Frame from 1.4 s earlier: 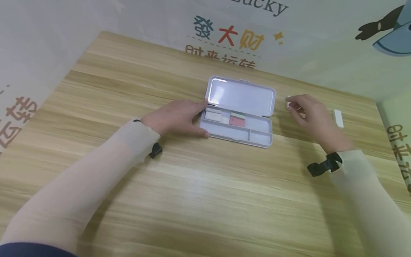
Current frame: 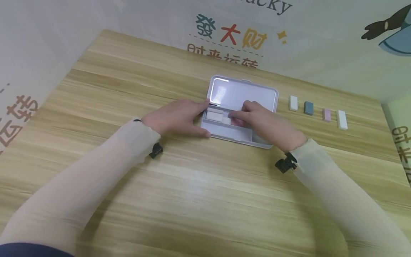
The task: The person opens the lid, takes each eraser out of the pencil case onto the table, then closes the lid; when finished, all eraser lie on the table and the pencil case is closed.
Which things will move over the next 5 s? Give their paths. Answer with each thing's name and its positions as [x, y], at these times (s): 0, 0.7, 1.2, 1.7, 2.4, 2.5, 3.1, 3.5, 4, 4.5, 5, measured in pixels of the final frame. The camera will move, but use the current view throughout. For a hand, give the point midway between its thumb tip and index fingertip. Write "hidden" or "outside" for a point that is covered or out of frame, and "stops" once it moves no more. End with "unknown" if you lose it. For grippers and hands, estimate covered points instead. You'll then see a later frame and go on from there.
pale green eraser: hidden [247, 114] [274, 112] [326, 115] [359, 125] stops
right hand: [230, 122] [240, 115] [265, 114] [314, 115] [347, 125] [347, 126] [348, 126] [347, 127] [347, 124] [265, 116] [236, 124]

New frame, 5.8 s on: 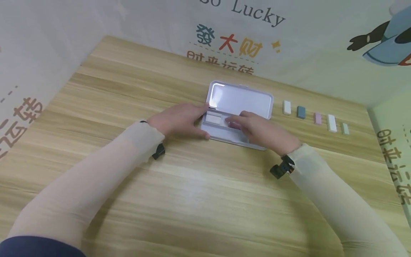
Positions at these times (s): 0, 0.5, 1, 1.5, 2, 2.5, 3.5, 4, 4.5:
coral pink eraser: [234, 124] [234, 123] [243, 121] [268, 120] [287, 127] stops
right hand: [225, 125] [226, 125] [237, 121] [261, 120] [277, 127] [278, 127] [279, 127] [250, 122] [216, 118]

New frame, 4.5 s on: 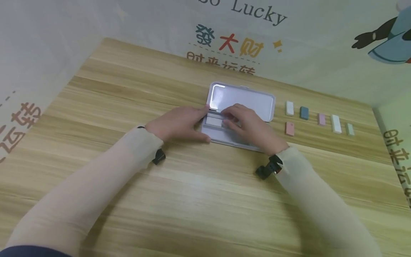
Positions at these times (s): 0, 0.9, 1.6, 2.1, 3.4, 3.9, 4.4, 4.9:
grayish white eraser: [215, 116] [214, 115] [219, 115] [232, 114] [306, 131] stops
right hand: [217, 120] [209, 115] [213, 116] [226, 116] [296, 130] [296, 132] [295, 132] [292, 127]

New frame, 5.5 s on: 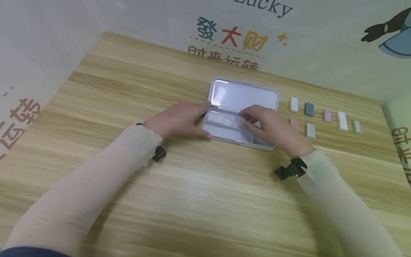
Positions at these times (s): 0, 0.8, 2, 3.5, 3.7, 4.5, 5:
white eraser: [216, 118] [216, 118] [217, 118] [275, 119] [297, 122] [330, 137] [329, 137]
right hand: [235, 121] [213, 120] [211, 118] [267, 120] [287, 123] [317, 136] [316, 137]

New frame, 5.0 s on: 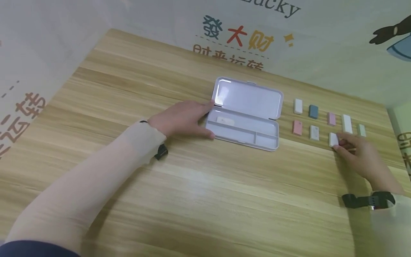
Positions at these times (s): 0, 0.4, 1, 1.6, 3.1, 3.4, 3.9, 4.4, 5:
white eraser with small mark: [226, 121] [226, 121] [226, 121] [226, 121] [224, 120] [224, 119] [228, 119] [246, 116] [285, 122]
right hand: [320, 140] [321, 139] [291, 123] [234, 119] [220, 121] [219, 122] [222, 119] [240, 116] [276, 123]

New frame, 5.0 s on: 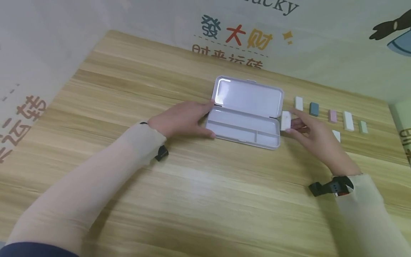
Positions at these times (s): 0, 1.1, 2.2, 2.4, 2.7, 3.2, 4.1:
white eraser with small mark: [286, 121] [352, 143] stops
right hand: [277, 121] [338, 142] [338, 141] [338, 141] [340, 137] [295, 112] [273, 98]

